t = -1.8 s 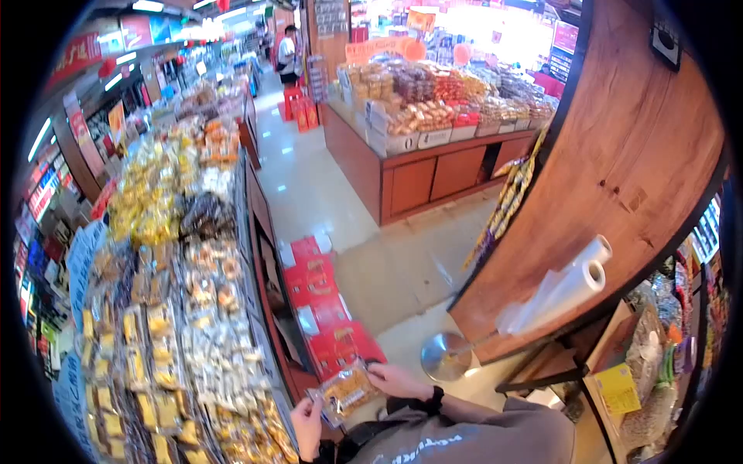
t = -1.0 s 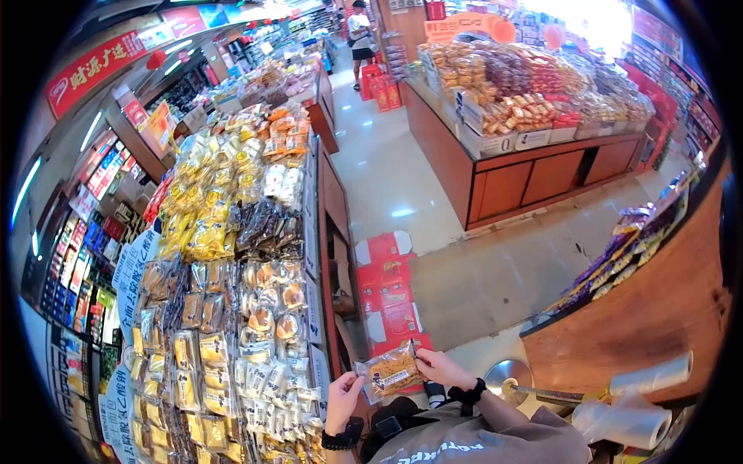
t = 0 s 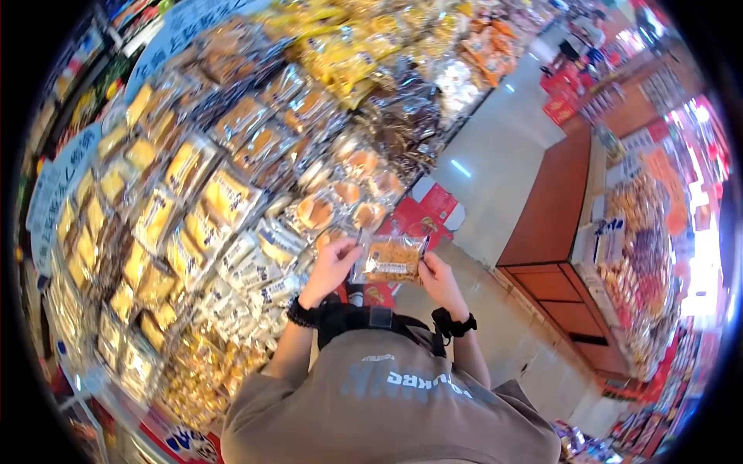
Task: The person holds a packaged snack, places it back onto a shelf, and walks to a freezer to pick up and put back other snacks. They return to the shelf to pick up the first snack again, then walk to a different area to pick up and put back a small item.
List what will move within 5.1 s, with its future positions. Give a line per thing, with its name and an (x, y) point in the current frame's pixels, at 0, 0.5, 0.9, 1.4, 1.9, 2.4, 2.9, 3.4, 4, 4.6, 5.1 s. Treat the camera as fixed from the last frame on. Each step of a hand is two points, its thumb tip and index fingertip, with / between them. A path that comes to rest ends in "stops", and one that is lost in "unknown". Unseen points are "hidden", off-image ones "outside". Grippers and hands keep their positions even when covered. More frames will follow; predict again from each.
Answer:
clear-wrapped brown cake packet: (390, 259) (356, 238) (342, 200) (327, 115) (287, 78) stops
left hand: (360, 247)/(359, 248) (322, 236)/(323, 227) (319, 219)/(308, 203) (312, 136)/(293, 125) (277, 95)/(256, 90) (287, 98)/(271, 92) (320, 100)/(310, 87) (355, 185)/(355, 167) (358, 255)/(357, 244) (396, 307)/(389, 297) (420, 339)/(414, 328)
right hand: (420, 262)/(416, 256) (387, 233)/(387, 234) (369, 197)/(369, 186) (351, 106)/(347, 97) (305, 74)/(303, 63) (294, 94)/(295, 64) (318, 97)/(310, 86) (386, 160)/(382, 151) (362, 229)/(352, 212) (407, 284)/(394, 275) (432, 313)/(421, 307)

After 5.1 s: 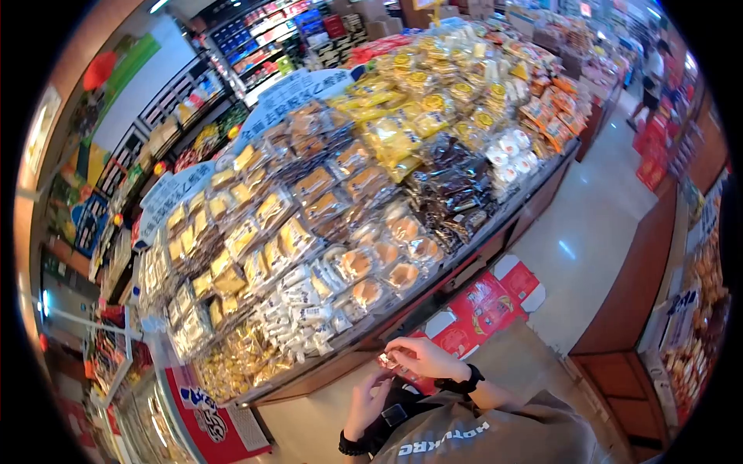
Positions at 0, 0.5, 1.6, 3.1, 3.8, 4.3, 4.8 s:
left hand: (389, 379)/(389, 369) (303, 419)/(300, 411) outside outside (176, 457)/(175, 454) (158, 441)/(158, 439) (166, 437)/(168, 437)
right hand: (396, 355)/(391, 348) (298, 394)/(296, 392) (234, 461)/(237, 463) (181, 457)/(185, 459) (169, 446)/(170, 447) (153, 421)/(155, 423) (157, 415)/(156, 412)

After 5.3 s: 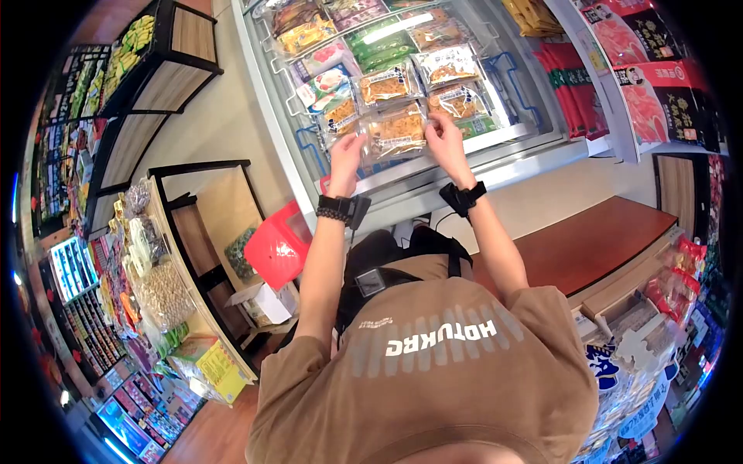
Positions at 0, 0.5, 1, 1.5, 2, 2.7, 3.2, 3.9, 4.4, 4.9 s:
clear-wrapped brown cake packet: (396, 131) (403, 195) (406, 242) (438, 326) (424, 407) (382, 447) (370, 461) outside outside outside
left hand: (364, 132)/(367, 132) (374, 175)/(379, 175) (384, 207)/(380, 217) (449, 299)/(434, 300) (445, 406)/(434, 404) (399, 451)/(398, 447) (387, 461)/(391, 458) outside outside outside
right hand: (428, 122)/(429, 115) (441, 187)/(433, 188) (438, 258)/(434, 254) (458, 356)/(448, 353) (430, 424)/(423, 419) (379, 459)/(378, 454) outside outside outside outside

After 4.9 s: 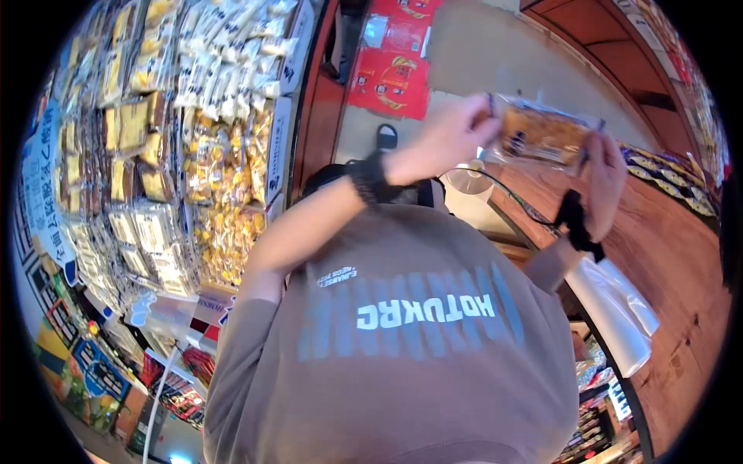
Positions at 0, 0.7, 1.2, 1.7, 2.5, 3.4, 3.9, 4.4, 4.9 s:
clear-wrapped brown cake packet: (542, 135) (395, 42) outside outside outside outside hidden hidden hidden
left hand: (500, 125)/(487, 124) (342, 6)/(343, 9) outside outside outside outside unknown
right hand: (593, 132)/(582, 133) (463, 47)/(452, 45) outside outside outside unknown

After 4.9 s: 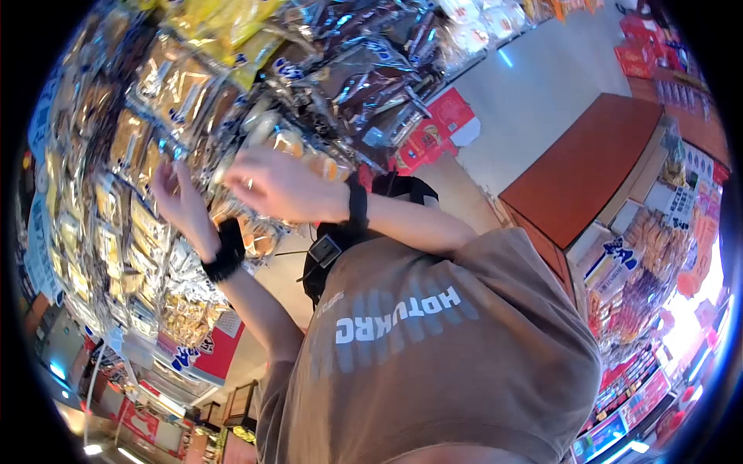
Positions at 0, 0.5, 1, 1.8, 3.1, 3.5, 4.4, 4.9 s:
left hand: (180, 157)/(166, 159) (242, 236)/(240, 230) (271, 319)/(267, 309) (282, 377)/(284, 368) (266, 404)/(264, 401) (262, 411)/(260, 408) (249, 411)/(248, 409) (224, 408)/(223, 406)
right hand: (238, 188)/(235, 180) (262, 261)/(261, 253) (278, 333)/(280, 325) (283, 383)/(283, 377) (246, 395)/(249, 394) (255, 408)/(258, 406) (239, 412)/(241, 410) (217, 405)/(218, 403)

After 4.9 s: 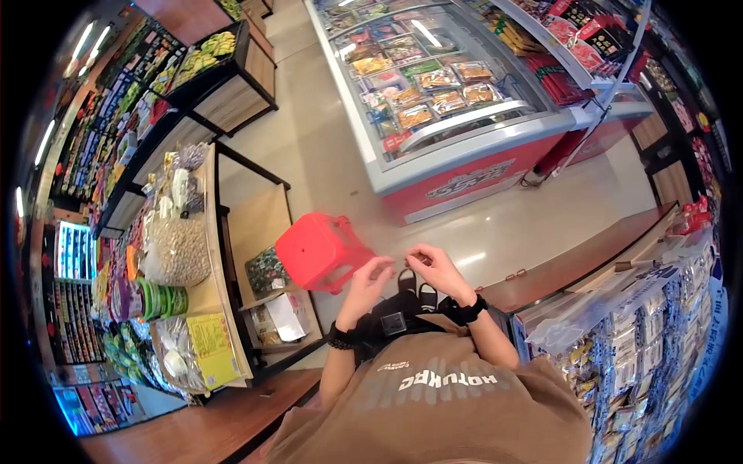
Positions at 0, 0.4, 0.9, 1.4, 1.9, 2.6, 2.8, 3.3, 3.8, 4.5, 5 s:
clear-wrapped brown cake packet: (437, 79) (437, 79) (437, 79) (437, 79) (437, 79) (435, 83) (438, 95) (419, 130) (390, 199) (373, 307) (334, 359)
left hand: (388, 267)/(391, 259) (407, 202)/(411, 197) (411, 147)/(416, 142) (421, 113)/(420, 107) (423, 77)/(413, 74) (417, 90)/(415, 87) (419, 93)/(416, 90) (394, 141)/(393, 142) (361, 216)/(366, 214) (354, 338)/(363, 328) (333, 390)/(343, 378)
right hand: (409, 256)/(407, 256) (426, 200)/(424, 199) (429, 137)/(427, 139) (452, 101)/(452, 97) (460, 84)/(465, 81) (455, 89)/(456, 85) (453, 93)/(454, 97) (431, 110)/(435, 119) (403, 175)/(404, 181) (360, 277)/(366, 280) (311, 340)/(323, 339)

